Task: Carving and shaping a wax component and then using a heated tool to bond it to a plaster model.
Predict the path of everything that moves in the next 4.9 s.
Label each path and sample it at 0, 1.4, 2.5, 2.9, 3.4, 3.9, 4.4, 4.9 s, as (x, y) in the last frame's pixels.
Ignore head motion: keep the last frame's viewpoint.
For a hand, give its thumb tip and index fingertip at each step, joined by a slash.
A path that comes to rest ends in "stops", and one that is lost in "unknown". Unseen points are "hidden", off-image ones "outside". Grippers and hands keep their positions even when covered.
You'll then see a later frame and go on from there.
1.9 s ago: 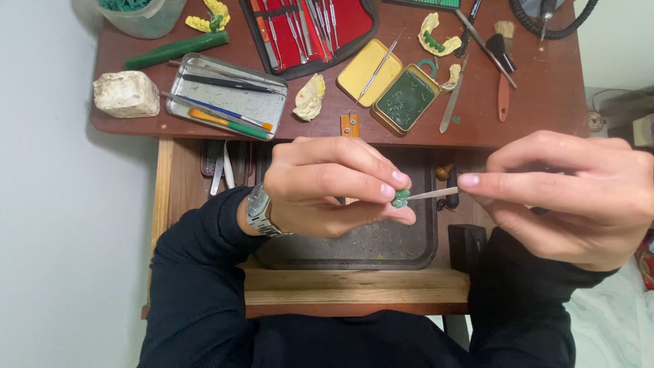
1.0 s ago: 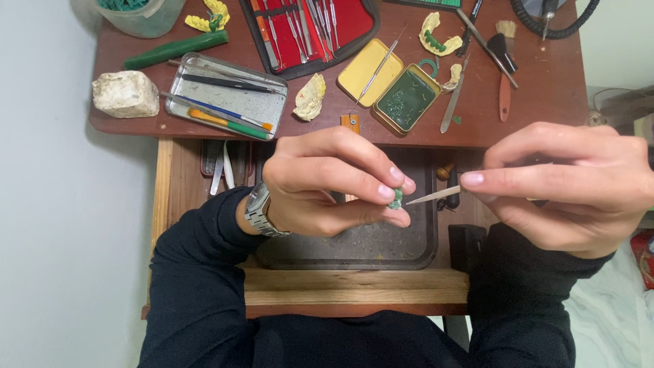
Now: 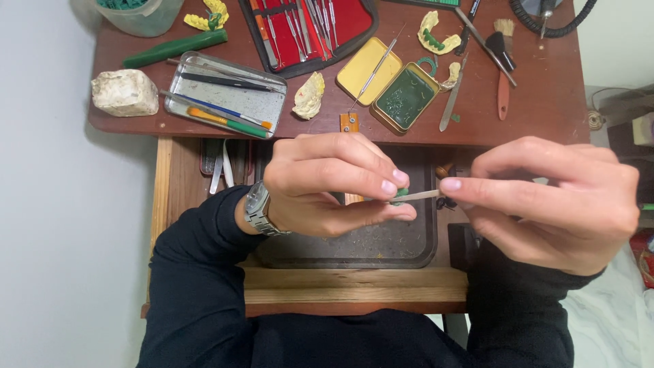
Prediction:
pointed metal needle file: (429, 194) (453, 192) (451, 181) (455, 185) (441, 185) (432, 183) (459, 189) (434, 187)
left hand: (407, 216)/(390, 189) (408, 206)/(394, 188) (404, 186)/(395, 176) (409, 204)/(394, 181) (408, 210)/(391, 177) (410, 195)/(397, 167) (411, 197)/(394, 164) (412, 201)/(398, 166)
right hand: (462, 212)/(452, 188) (492, 200)/(474, 184) (489, 192)/(473, 170) (495, 193)/(478, 173) (481, 195)/(460, 174) (475, 194)/(457, 175) (498, 198)/(483, 179) (479, 200)/(458, 182)

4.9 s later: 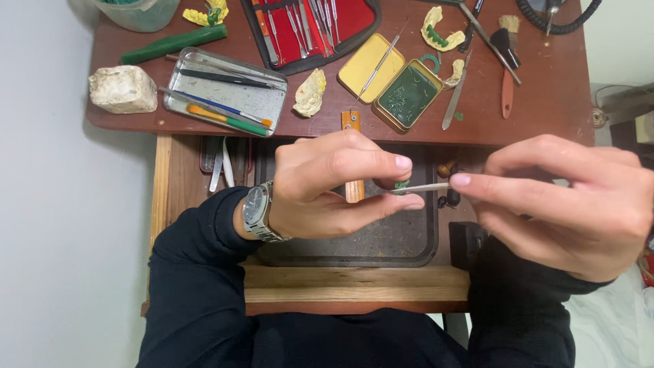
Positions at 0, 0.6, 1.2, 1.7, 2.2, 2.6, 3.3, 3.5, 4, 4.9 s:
small green wax piece: (401, 186) (399, 190) (396, 188) (395, 190) stops
pointed metal needle file: (437, 186) (447, 197) (424, 188) (427, 193) (437, 196) (434, 197) (460, 197) (449, 195) (414, 202) (447, 187)
left hand: (415, 201)/(401, 165) (413, 201)/(399, 174) (413, 206)/(397, 171) (411, 210)/(392, 170) (411, 216)/(391, 176) (410, 219)/(390, 180) (402, 224)/(382, 179) (403, 227)/(385, 184) (408, 223)/(391, 188) (404, 217)/(392, 187)
right hand: (484, 200)/(462, 181) (490, 205)/(474, 189) (462, 201)/(449, 182) (452, 211)/(445, 189) (461, 204)/(456, 190) (452, 208)/(449, 190) (496, 194)/(480, 180) (481, 192)/(468, 175) (448, 201)/(435, 187) (480, 187)/(468, 170)

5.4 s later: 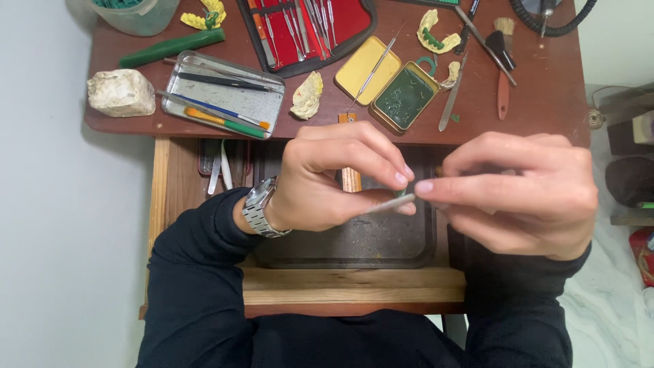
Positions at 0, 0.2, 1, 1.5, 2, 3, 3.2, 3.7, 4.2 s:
small green wax piece: (403, 192) (396, 189) (400, 182) (406, 175) (405, 157) (407, 155) (408, 148) (408, 150) (411, 154)
pointed metal needle file: (405, 199) (478, 173) (486, 90) stops
black soft dusting brush: (500, 50) (500, 50) (500, 50) (505, 46) hidden hidden (468, 209) hidden (468, 210)
left hand: (408, 212)/(401, 187) (405, 209)/(394, 182) (405, 201)/(405, 176) (406, 197)/(396, 169) (404, 179)/(402, 147) (395, 157)/(413, 141) (396, 150)/(421, 134) (394, 150)/(420, 134) (392, 156)/(408, 137)
right hand: (441, 204)/(427, 191) (511, 176)/(504, 151) (484, 83)/(486, 71) (506, 64)/(515, 53) (468, 153)/(502, 132) (481, 176)/(513, 164) (438, 216)/(452, 207) (473, 174)/(490, 176) (449, 222)/(451, 218)

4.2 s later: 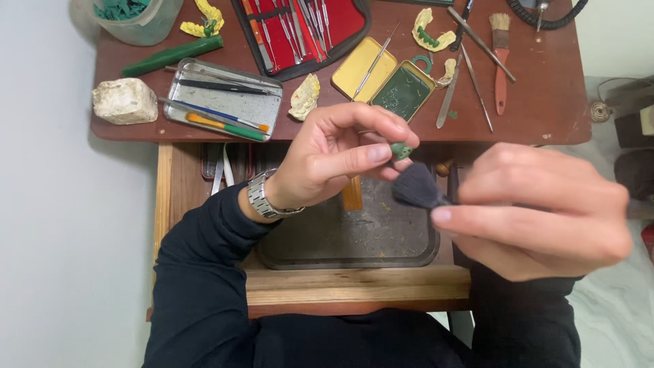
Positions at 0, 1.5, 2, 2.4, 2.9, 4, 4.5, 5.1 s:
small green wax piece: (401, 151) (390, 157) (386, 169) (384, 176) (389, 180) (392, 188) (394, 191) (394, 194)
pointed metal needle file: (477, 88) (477, 88) (477, 88) (518, 44) (458, 191) (432, 186) (427, 190) (438, 188)
black soft dusting brush: (433, 199) (505, 33) (494, 43) stops
left hand: (382, 154)/(398, 135) (382, 179)/(381, 155) (380, 191)/(375, 161) (378, 198)/(372, 166) (387, 199)/(380, 173) (391, 209)/(382, 183) (390, 214)/(382, 186) (392, 216)/(385, 187)
right hand: (441, 218)/(441, 213) (512, 42)/(518, 34) (482, 89)/(494, 84) (534, 46)/(537, 45) (488, 192)/(486, 172) (464, 195)/(458, 175) (454, 198)/(450, 178) (470, 196)/(464, 176)

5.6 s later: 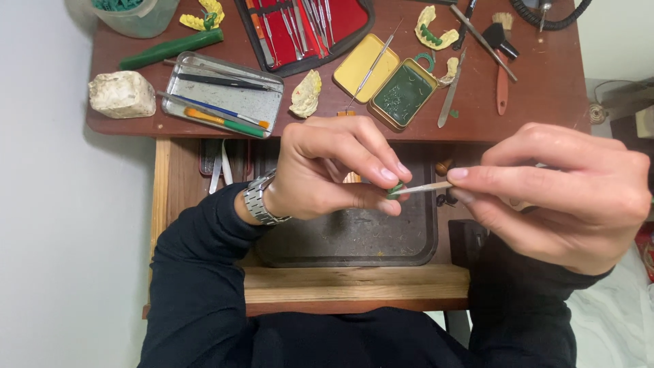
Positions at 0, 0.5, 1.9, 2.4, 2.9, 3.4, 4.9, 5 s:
pointed metal needle file: (438, 185) (431, 187) (429, 189) (435, 197) (441, 190) (425, 192) (422, 194) (431, 191)
right hand: (464, 190)/(459, 174) (460, 195)/(454, 175) (453, 201)/(448, 181) (460, 208)/(452, 186) (466, 196)/(459, 179) (455, 206)/(446, 184) (450, 209)/(441, 187) (457, 201)/(452, 183)

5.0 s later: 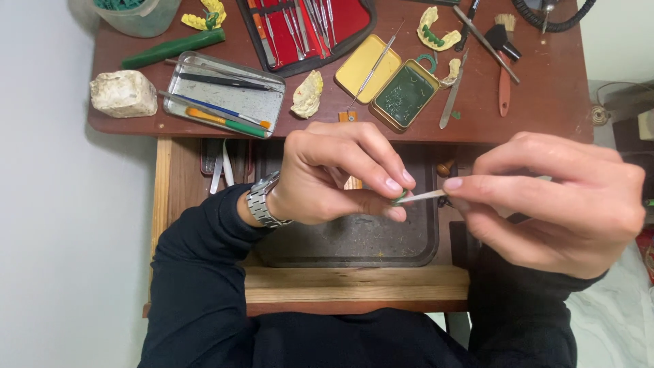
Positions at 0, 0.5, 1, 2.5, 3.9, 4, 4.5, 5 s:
pointed metal needle file: (435, 193) (425, 195) (421, 195) (440, 195) (438, 198) (440, 197) (445, 202) (449, 193)
right hand: (461, 203)/(456, 186) (451, 208)/(446, 189) (445, 203)/(442, 186) (468, 203)/(460, 183) (461, 207)/(453, 184) (467, 205)/(458, 184) (471, 209)/(462, 187) (473, 200)/(464, 181)

